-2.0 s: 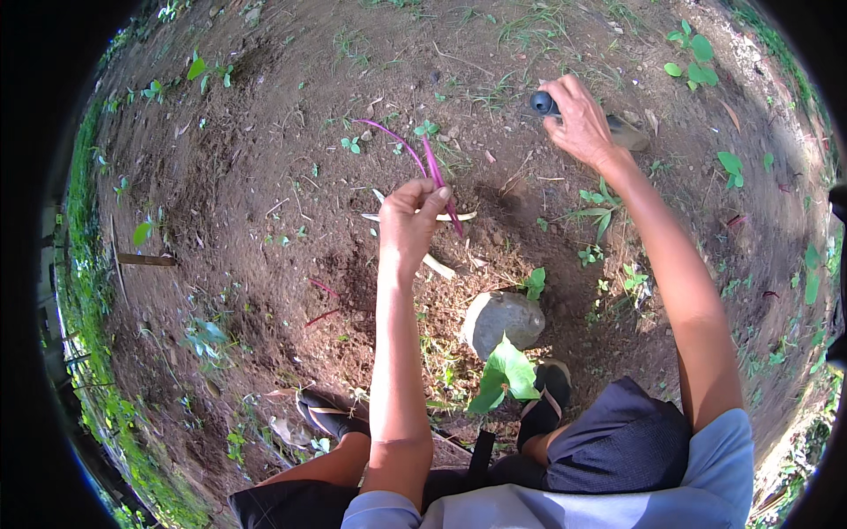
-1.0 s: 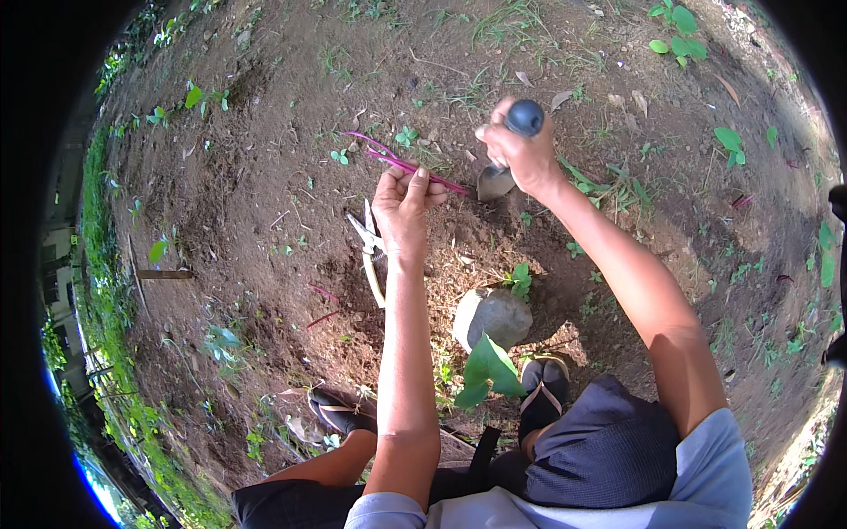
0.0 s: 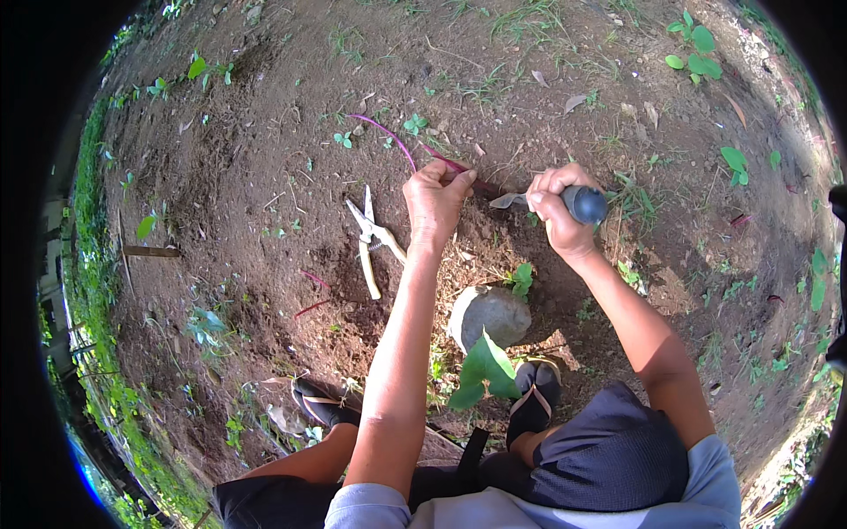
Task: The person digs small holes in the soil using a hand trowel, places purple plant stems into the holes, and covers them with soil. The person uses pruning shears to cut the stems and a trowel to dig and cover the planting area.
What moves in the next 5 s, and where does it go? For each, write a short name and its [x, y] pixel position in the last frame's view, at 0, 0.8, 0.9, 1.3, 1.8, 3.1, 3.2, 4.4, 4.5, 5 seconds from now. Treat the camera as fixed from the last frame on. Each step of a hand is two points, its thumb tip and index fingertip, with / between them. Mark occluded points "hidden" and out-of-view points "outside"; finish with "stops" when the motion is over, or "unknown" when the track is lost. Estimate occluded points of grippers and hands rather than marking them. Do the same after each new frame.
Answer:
hand trowel with dark handle: [543, 201] [568, 123] [572, 124] [608, 90] [552, 140] [540, 120] [543, 125] [489, 97] [489, 101] [582, 130]
short purple stem cutting: [457, 168] [476, 182] [476, 182] [473, 187] [477, 185] [476, 191] [478, 192] [471, 189] stops
left hand: [470, 174]/[466, 174] [490, 193]/[485, 188] [489, 194]/[485, 189] [489, 195]/[485, 190] [489, 196]/[485, 191] [492, 204]/[483, 200] [492, 204]/[484, 200] [486, 200]/[482, 196] stops
right hand: [530, 187]/[551, 187] [572, 69]/[581, 84] [585, 73]/[595, 87] [599, 47]/[608, 71] [554, 89]/[569, 100] [546, 70]/[558, 79] [550, 75]/[562, 85] [470, 65]/[481, 59] [474, 80]/[484, 75] [584, 74]/[593, 77]

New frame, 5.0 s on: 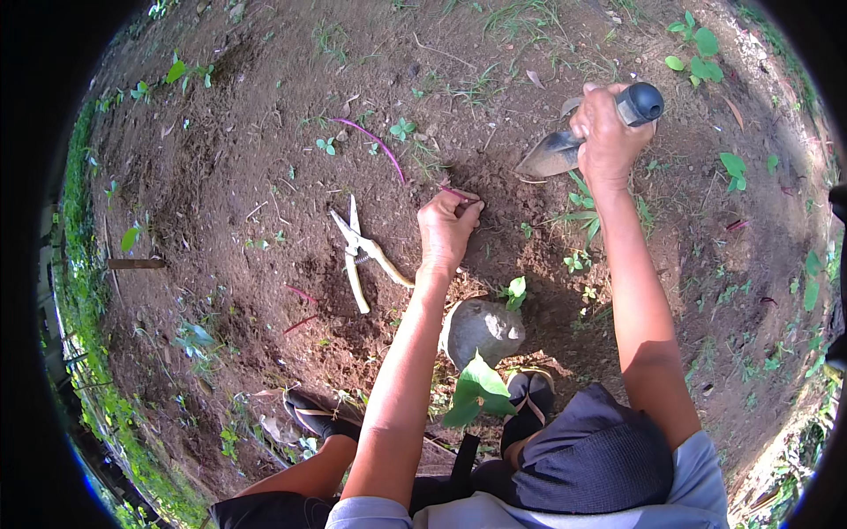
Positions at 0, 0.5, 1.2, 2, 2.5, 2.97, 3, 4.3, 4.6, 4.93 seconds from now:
hand trowel with dark handle: [582, 139] [620, 144] [561, 169] [615, 167] [600, 161] [414, 89] [405, 111] [368, 103] [365, 150] [358, 168]
left hand: [479, 205]/[474, 201] [477, 200]/[474, 197] [475, 202]/[473, 199] [473, 201]/[471, 197] [469, 217]/[451, 188] [461, 229]/[426, 199] [461, 227]/[424, 200] [432, 225]/[408, 221] [397, 221]/[404, 224] [394, 222]/[405, 224]
right hand: [587, 78]/[596, 83] [649, 89]/[660, 104] [567, 133]/[583, 130] [644, 126]/[665, 146] [640, 113]/[642, 126] [391, 6]/[415, 16] [382, 24]/[405, 31] [357, 15]/[341, 81] [327, 71]/[335, 120] [306, 103]/[325, 146]

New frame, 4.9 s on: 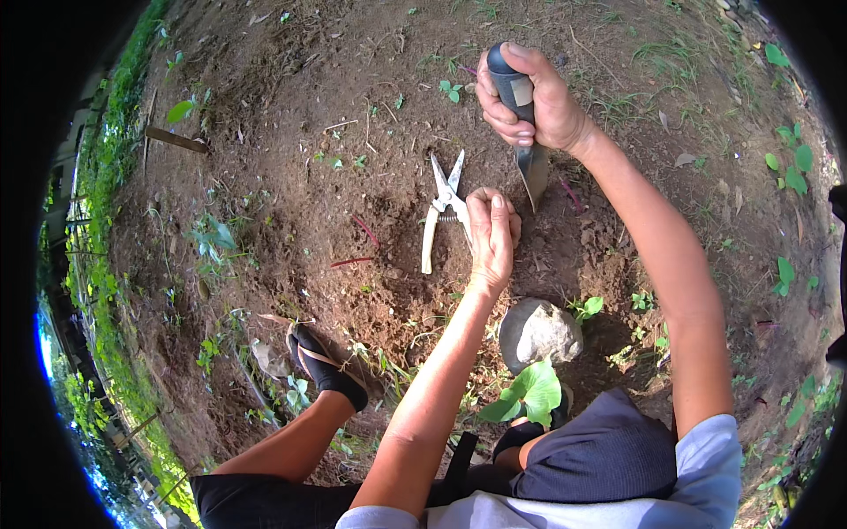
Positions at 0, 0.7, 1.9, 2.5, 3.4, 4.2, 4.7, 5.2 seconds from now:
hand trowel with dark handle: [524, 128] [605, 106] [702, 181] [677, 215] [698, 232] [668, 226] [755, 253] [817, 297]
long-leaved green weed: [675, 267] [675, 267] [675, 267] [675, 267] [675, 267] [675, 267] [675, 267] [674, 249]
left hand: [495, 195]/[501, 201] [548, 229]/[544, 209] [558, 226]/[552, 191] [557, 241]/[549, 194] [548, 221]/[544, 192] [555, 228]/[559, 186] [548, 229]/[544, 183] [682, 263]/[681, 249]
right hand: [508, 36]/[491, 89] [675, 29]/[629, 54] [767, 150]/[737, 149] [720, 190]/[716, 191] [733, 196]/[741, 212] [667, 181]/[685, 194] [747, 200]/[755, 204] [808, 265]/[818, 269]

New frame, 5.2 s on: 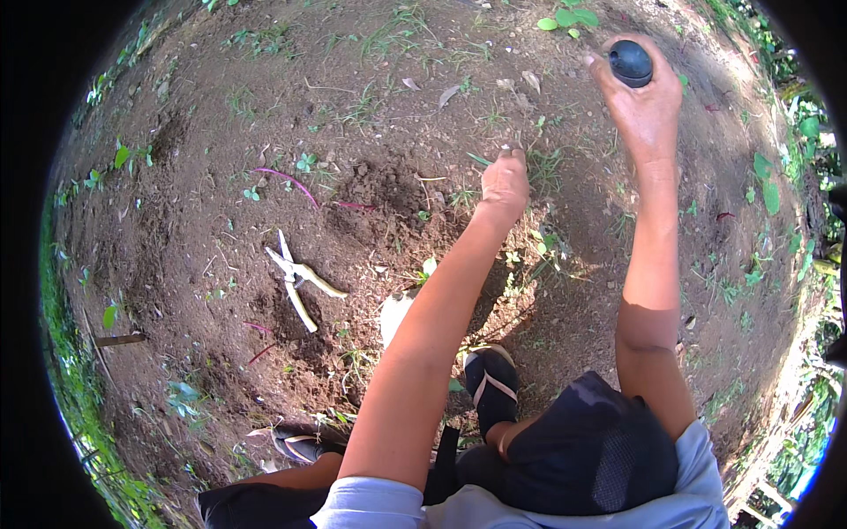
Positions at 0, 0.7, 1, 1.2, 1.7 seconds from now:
hand trowel with dark handle: [630, 73] [611, 135] [589, 132] stops
long-leaved green weed: [500, 168] [558, 357] stops
left hand: [521, 172]/[513, 162] [493, 243]/[505, 213] [483, 255]/[487, 245] [500, 251]/[504, 227] [497, 267]/[514, 249]
right hand: [590, 60]/[605, 50] [657, 65]/[635, 61] [637, 48]/[621, 67] [636, 49]/[619, 62] [635, 55]/[616, 61]

